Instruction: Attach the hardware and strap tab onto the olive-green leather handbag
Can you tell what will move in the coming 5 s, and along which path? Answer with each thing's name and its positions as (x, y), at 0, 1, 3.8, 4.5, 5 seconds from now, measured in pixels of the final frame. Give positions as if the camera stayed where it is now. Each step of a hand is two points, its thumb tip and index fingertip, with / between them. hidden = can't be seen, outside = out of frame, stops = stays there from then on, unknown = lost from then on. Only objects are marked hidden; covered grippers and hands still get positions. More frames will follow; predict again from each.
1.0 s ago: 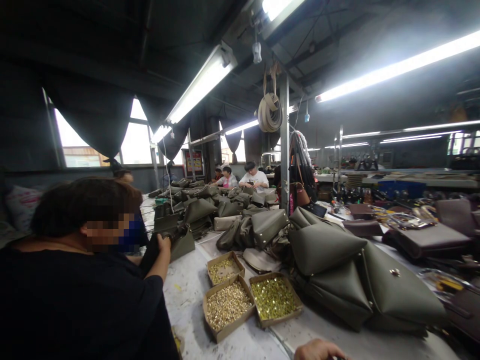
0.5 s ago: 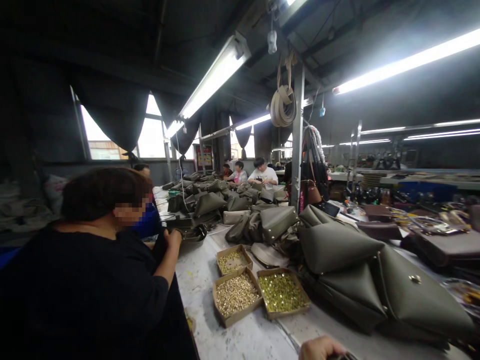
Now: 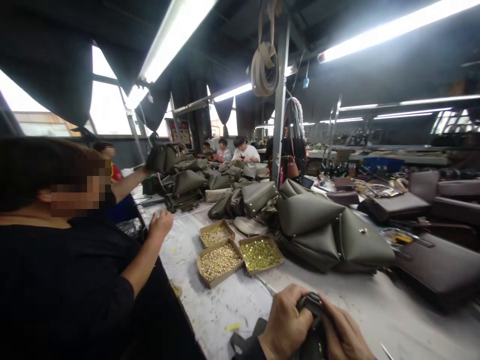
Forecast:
olive-green leather handbag: (304, 338) outside hidden hidden (309, 330)
left hand: (309, 311)/(316, 304) (307, 319)/(312, 311) (157, 190)/(164, 189) unknown
right hand: (322, 320)/(319, 303) (331, 333)/(323, 319) (226, 270)/(224, 273) (220, 259)/(216, 263) (291, 263)/(296, 266)

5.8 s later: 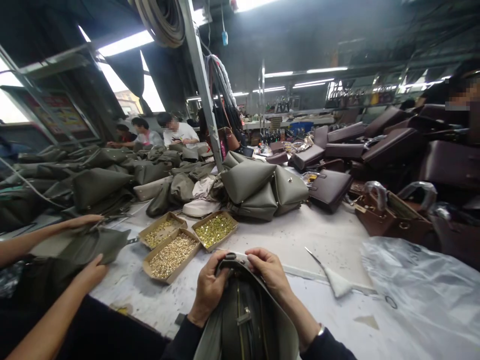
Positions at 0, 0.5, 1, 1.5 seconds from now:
olive-green leather handbag: (244, 315) (248, 314) (254, 316) (247, 331)
left hand: (229, 264)/(230, 256) (232, 265)/(232, 257) (230, 285)/(235, 276) (227, 318)/(234, 307)
right hand: (246, 255)/(246, 256) (250, 255)/(251, 257) (252, 257)/(253, 255) (246, 282)/(243, 280)

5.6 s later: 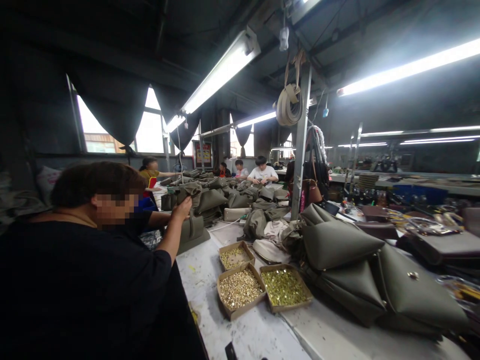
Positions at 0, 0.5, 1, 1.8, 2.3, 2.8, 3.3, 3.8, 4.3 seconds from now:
olive-green leather handbag: (244, 356) outside outside outside outside outside outside outside outside
left hand: (207, 207)/(207, 214) outside (272, 310)/(276, 292) outside outside unknown

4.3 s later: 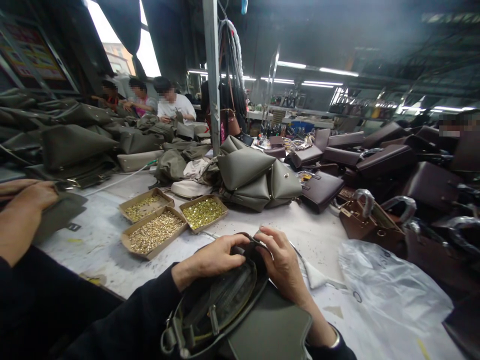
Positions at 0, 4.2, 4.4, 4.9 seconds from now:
olive-green leather handbag: (236, 310) (219, 302) (235, 308) (232, 305)
right hand: (263, 247)/(256, 238) (235, 282)/(232, 282) (245, 264)/(243, 266) (242, 266)/(239, 269)

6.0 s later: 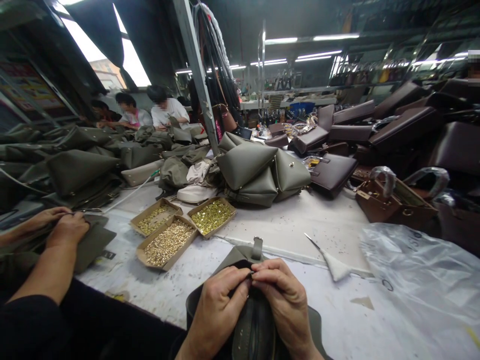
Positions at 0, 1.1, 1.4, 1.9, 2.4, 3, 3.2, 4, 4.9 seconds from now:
olive-green leather handbag: (253, 318) (255, 320) (254, 321) (254, 322) (253, 325) (251, 323) (247, 323) (227, 311) (236, 321)
small gold rivet: hidden hidden (250, 280) (250, 280) (250, 276) (238, 278) (234, 282) (236, 289) (232, 268)
left hand: (247, 280)/(257, 279) (248, 287)/(255, 292) (248, 289)/(255, 294) (246, 285)/(253, 277) (245, 279)/(249, 276) (236, 282)/(238, 288) (229, 285)/(232, 294) (231, 299)/(230, 303) (231, 275)/(233, 270)
right hand: (257, 282)/(256, 282) (255, 282)/(255, 284) (253, 282)/(252, 278) (257, 280)/(254, 283) (264, 279)/(261, 276) (259, 269)/(253, 263) (252, 276)/(244, 261) (239, 260)/(229, 257) (235, 251)/(232, 250)

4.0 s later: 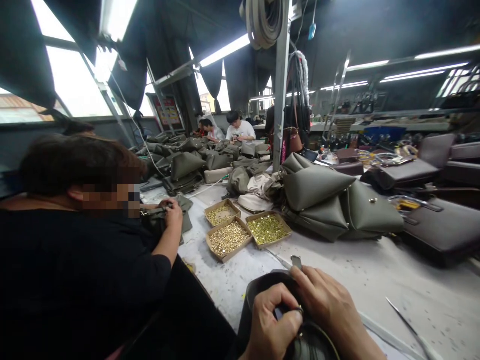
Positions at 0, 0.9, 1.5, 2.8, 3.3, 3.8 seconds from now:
olive-green leather handbag: (289, 328) (299, 345) (310, 352) (316, 346) (315, 349) (315, 351)
small gold rivet: (301, 310) (296, 286) (296, 282) hidden hidden hidden
left hand: (295, 318)/(293, 321) (295, 292)/(296, 289) (296, 287)/(293, 283) stops
right hand: (304, 281)/(292, 273) (300, 270)/(296, 267) (304, 269)/(298, 268) (308, 274)/(301, 273) stops

